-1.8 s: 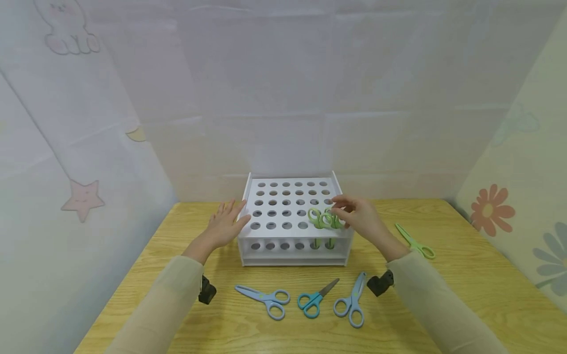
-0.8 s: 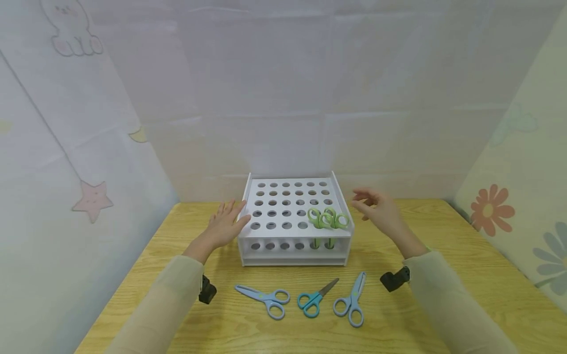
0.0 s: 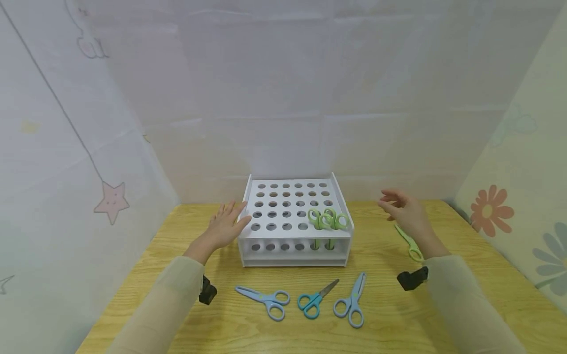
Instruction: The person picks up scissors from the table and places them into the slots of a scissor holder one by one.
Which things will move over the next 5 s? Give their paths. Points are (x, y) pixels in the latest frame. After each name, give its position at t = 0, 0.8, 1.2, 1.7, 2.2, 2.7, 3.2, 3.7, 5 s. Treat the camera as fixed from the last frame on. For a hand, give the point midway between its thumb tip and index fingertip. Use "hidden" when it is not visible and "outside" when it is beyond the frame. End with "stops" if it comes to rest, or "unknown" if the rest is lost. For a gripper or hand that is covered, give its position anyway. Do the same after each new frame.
right hand: (387, 197) (404, 206) (412, 210) (417, 216) (422, 224) (423, 233) (424, 242) (426, 248) (423, 250)

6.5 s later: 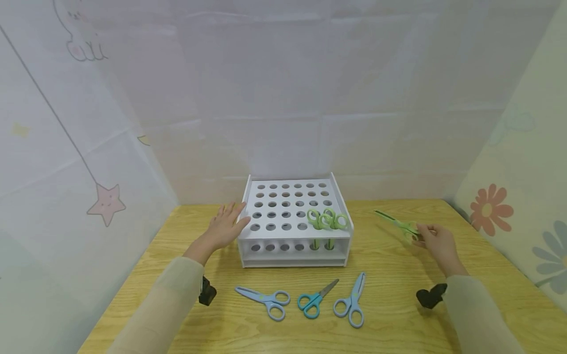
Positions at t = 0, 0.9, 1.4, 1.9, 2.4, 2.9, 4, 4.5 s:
light green scissors: (403, 226) (389, 203) (380, 195) (369, 192) (356, 192) (349, 194) (336, 202) (334, 206)
right hand: (425, 227) (414, 207) (409, 199) (398, 194) (386, 193) (379, 194) (365, 199) (361, 202)

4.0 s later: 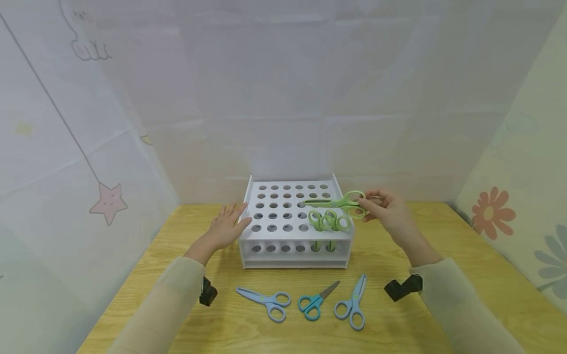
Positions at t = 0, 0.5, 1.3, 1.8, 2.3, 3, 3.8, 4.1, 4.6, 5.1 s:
light green scissors: (338, 204) (335, 208) (332, 213) (327, 216) (325, 219) (321, 219) (316, 218) (313, 217) (310, 218) (309, 220)
right hand: (366, 201) (362, 204) (355, 207) (349, 208) (346, 209) (340, 208) (333, 205) (331, 205) (325, 203) (320, 205)

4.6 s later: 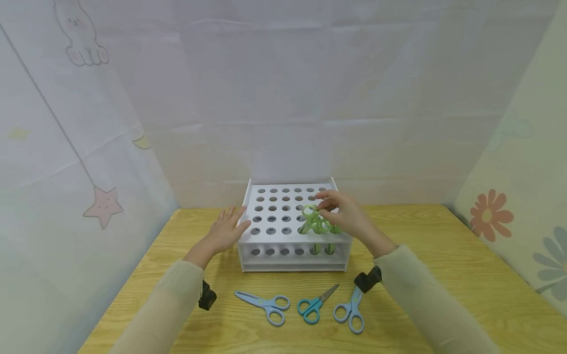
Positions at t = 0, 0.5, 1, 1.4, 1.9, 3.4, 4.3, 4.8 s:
right hand: (323, 206) (319, 208) (315, 211) (315, 213) (320, 214) (351, 253) (353, 273) (355, 289)

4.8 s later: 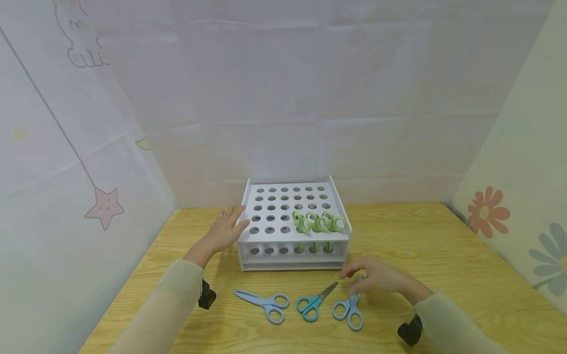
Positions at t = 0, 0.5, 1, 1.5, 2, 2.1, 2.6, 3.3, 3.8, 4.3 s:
light blue scissors: (353, 303) (353, 303) (352, 302) (352, 300) (354, 299) (354, 298) (357, 291) (345, 277) (334, 262) (325, 244)
right hand: (352, 286) (353, 300) (352, 305) (351, 309) (352, 304) (352, 303) (356, 296) (350, 273) (342, 257) (334, 237)

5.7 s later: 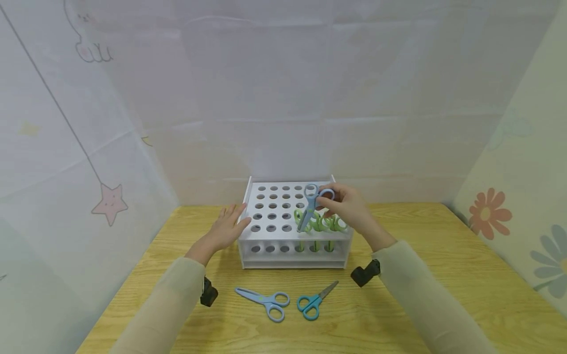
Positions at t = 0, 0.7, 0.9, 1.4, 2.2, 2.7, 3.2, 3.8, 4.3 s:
light blue scissors: (312, 205) (301, 205) (300, 205) (296, 208) (290, 217) (289, 223) (287, 227) stops
right hand: (323, 199) (313, 197) (310, 198) (306, 203) (299, 208) (296, 213) (297, 215) (300, 211) (302, 213)

